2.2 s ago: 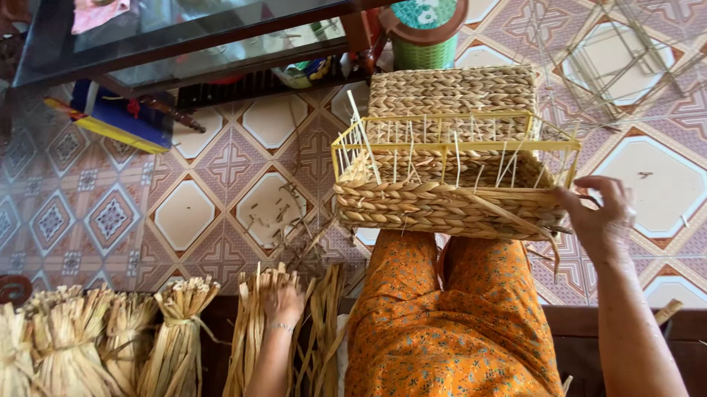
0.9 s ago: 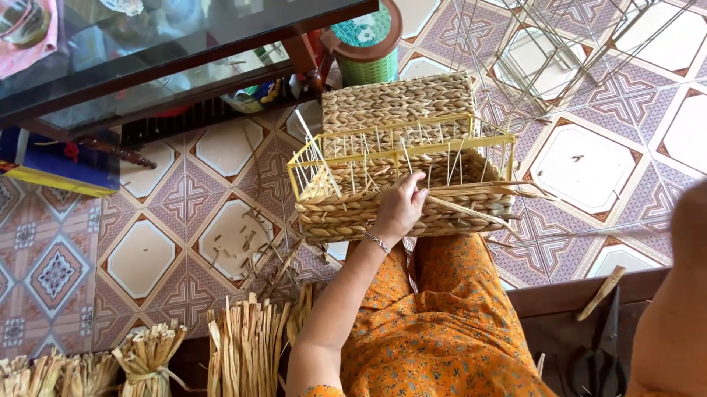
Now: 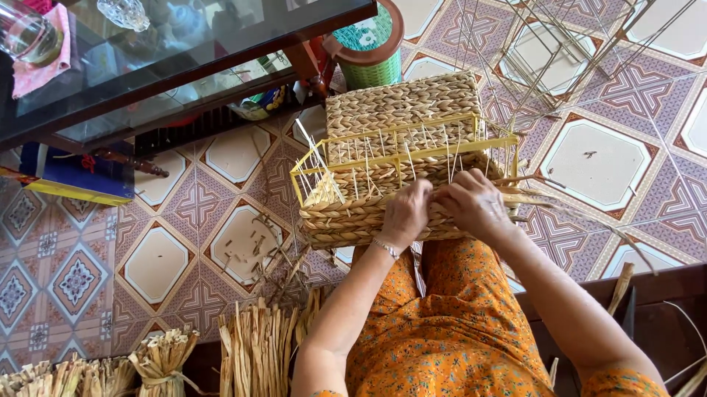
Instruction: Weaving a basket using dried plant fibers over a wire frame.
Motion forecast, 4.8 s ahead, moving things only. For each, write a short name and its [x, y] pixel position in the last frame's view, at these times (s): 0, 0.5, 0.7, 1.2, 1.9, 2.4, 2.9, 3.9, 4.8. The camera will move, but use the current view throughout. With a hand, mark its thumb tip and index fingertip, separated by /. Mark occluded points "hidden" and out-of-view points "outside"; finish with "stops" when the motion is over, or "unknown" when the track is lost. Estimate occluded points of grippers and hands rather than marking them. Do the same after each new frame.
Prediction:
dried fiber strand: [547, 204] [531, 209] [522, 209] [505, 220] [507, 243] [496, 205] [519, 223] [492, 213] [498, 210]
left hand: [425, 191]/[427, 187] [437, 185]/[439, 184] [437, 190]/[448, 185] [455, 199]/[444, 203] [447, 180]/[441, 169] [451, 186]/[458, 185] [465, 199]/[468, 184] [458, 191]/[458, 172] [454, 185]/[454, 182]
right hand: [439, 199]/[449, 197] [472, 209]/[479, 207] [478, 188]/[485, 184] [479, 172]/[483, 185] [469, 202]/[487, 204] [483, 211]/[485, 205] [489, 176]/[499, 183] [505, 226]/[515, 221] [662, 352]/[667, 359]

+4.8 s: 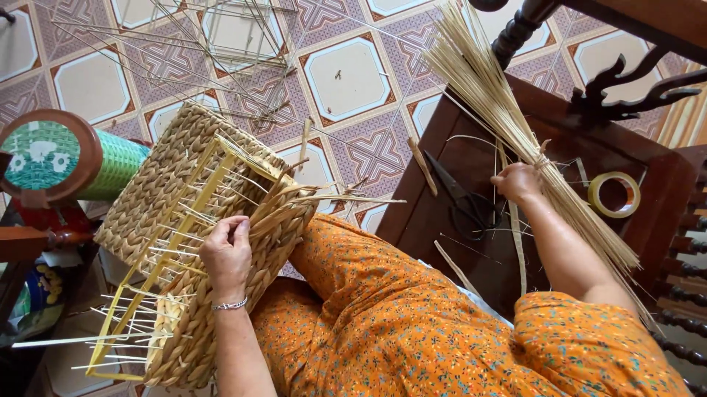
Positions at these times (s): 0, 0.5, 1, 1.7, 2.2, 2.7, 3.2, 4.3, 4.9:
dried fiber strand: [304, 197] [304, 193] [308, 202] [280, 199] [277, 203] [287, 194] [283, 205] [279, 203] [286, 199]
thin pale support stick: hidden [487, 167] [392, 149] [245, 235] [195, 254] [206, 223] [224, 179] [200, 188] [200, 188]
left hand: [244, 220]/[242, 217] [243, 218]/[240, 215] [247, 230]/[228, 219] [189, 250]/[194, 247] [231, 240]/[241, 236] [236, 221]/[239, 217] [248, 203]/[251, 203] [292, 218]/[283, 212] [275, 211]/[269, 205]
right hand: [490, 177]/[497, 177] [495, 146]/[495, 145] [390, 154]/[391, 152] [308, 222]/[300, 217] [287, 224]/[287, 216] [295, 219]/[297, 218] [280, 204]/[277, 197] [271, 185]/[268, 184] [280, 201]/[293, 183]

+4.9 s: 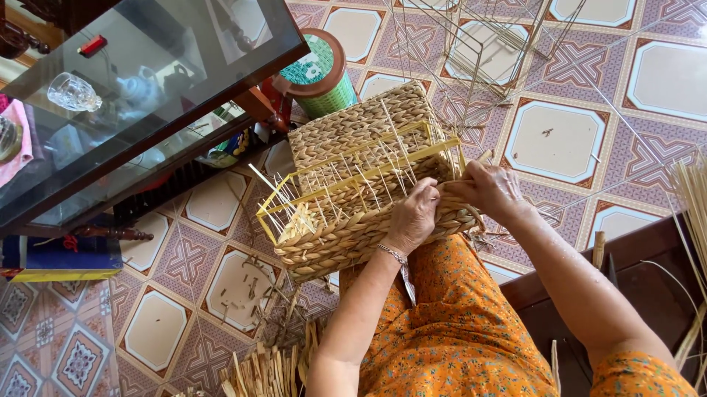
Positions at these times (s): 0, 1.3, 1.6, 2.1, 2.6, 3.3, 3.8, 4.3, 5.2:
partly woven basket with yellow wire frame: [365, 204] [366, 202] [366, 200] [368, 203] [366, 202] [371, 198] [367, 202] [360, 207] [350, 208]
dried fiber strand: [451, 193] [462, 189] [460, 184] [469, 197] [471, 205] [478, 204] [467, 202] [457, 212] [445, 221]
left hand: [436, 196]/[437, 189] [447, 186]/[448, 173] [447, 191]/[456, 184] [471, 195]/[458, 196] [455, 190]/[451, 187] [311, 226]/[295, 221] [269, 237]/[279, 242] [254, 254]/[249, 248] [323, 319]/[328, 314]
right hand: [447, 191]/[467, 184] [473, 186]/[481, 182] [470, 176]/[472, 174] [475, 181]/[485, 186] [464, 184]/[479, 183] [472, 186]/[479, 186] [466, 189]/[472, 191] [455, 192]/[458, 192] [451, 196]/[452, 189]

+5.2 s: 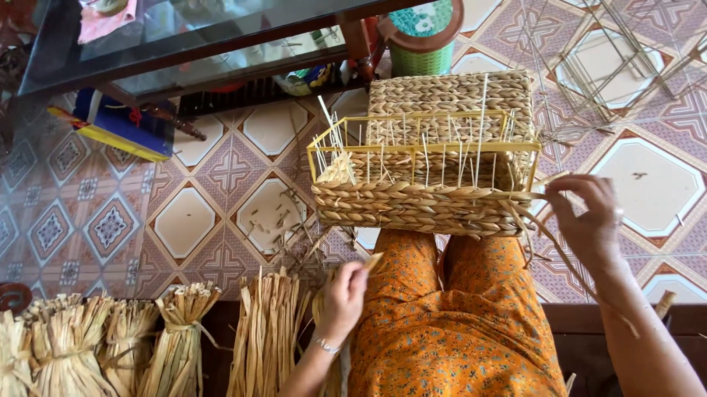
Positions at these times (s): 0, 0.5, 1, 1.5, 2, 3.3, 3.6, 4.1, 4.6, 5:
partly woven basket with yellow wire frame: [423, 176] [416, 172] [416, 172] [416, 172] [413, 172] [425, 176] [428, 156] [415, 161] [423, 143] [356, 191]
long pale dried fiber strand: [345, 292] [495, 235] [555, 237] [620, 239] [641, 210] [544, 221] hidden hidden hidden [479, 203]
left hand: [360, 271]/[365, 269] [469, 235]/[471, 236] [411, 246]/[399, 237] [500, 200]/[500, 195] [492, 195]/[493, 195] [526, 192]/[521, 193] [530, 181]/[524, 186] [444, 144]/[444, 148] [402, 148]/[404, 150] [458, 182]/[462, 183]
right hand: [543, 197]/[547, 191] [592, 204]/[571, 203] unknown

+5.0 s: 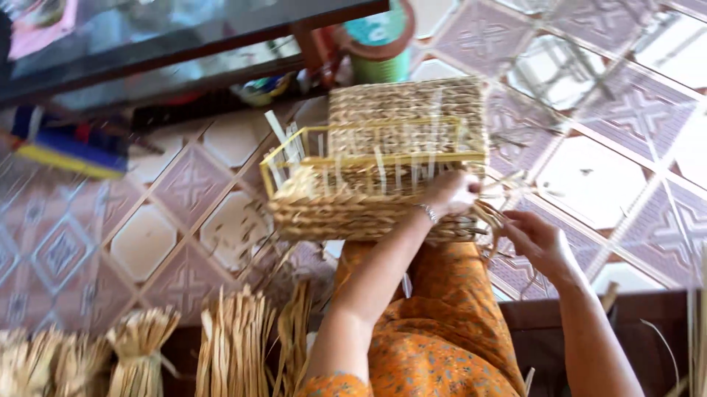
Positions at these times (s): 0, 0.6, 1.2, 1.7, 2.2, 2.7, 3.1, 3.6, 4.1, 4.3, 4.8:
partly woven basket with yellow wire frame: [376, 185] [403, 167] [405, 167] [410, 165] [402, 165] [405, 159] [481, 172] [495, 184] [492, 190] stops
long pale dried fiber strand: [494, 217] [543, 225] [552, 237] [535, 189] [553, 221] [478, 189] [444, 233] [451, 248] [449, 222] [441, 221] [446, 224]
left hand: [476, 194]/[479, 196] [499, 197]/[503, 198] [509, 201]/[508, 206] [520, 202]/[508, 208] [499, 190]/[492, 201] [417, 174]/[402, 188] [380, 192]/[389, 186] [403, 203]/[406, 195] [405, 217]/[422, 204] [410, 219]/[419, 203] [409, 213]/[417, 199]
right hand: [509, 227]/[509, 214] [538, 220]/[539, 211] [542, 225]/[547, 221] [552, 178]/[550, 173] [545, 199]/[536, 200] [504, 191]/[505, 178] [532, 247]/[562, 221] [483, 256]/[495, 245] [455, 228]/[460, 217] [440, 228]/[443, 219] [454, 214]/[458, 209]

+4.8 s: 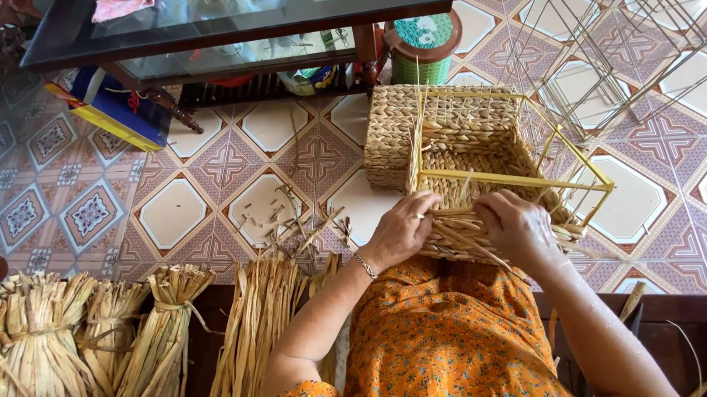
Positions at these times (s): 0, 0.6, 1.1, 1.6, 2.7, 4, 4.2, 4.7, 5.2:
partly woven basket with yellow wire frame: [503, 182] [504, 178] [503, 181] [503, 183] [502, 175] [487, 166] stops
long pale dried fiber strand: [470, 221] [472, 229] [479, 234] [484, 227] [478, 243] [488, 253] stops
tan dried fiber strand: hidden hidden hidden hidden hidden [291, 299] [334, 313] [408, 302] hidden
left hand: [430, 215]/[438, 200] [440, 202]/[439, 192] [439, 203]/[413, 190] [435, 229]/[459, 213] [453, 199]/[447, 200] [299, 277]/[299, 280] [350, 281]/[349, 279] [333, 309]/[331, 317] [359, 277]/[351, 262]
right hand: [476, 211]/[478, 206] [469, 228]/[479, 227] [455, 242]/[460, 236] [478, 221]/[467, 209] [498, 236]/[508, 233] [580, 238]/[577, 237] [477, 264]/[468, 248] [467, 249]/[453, 249] unknown

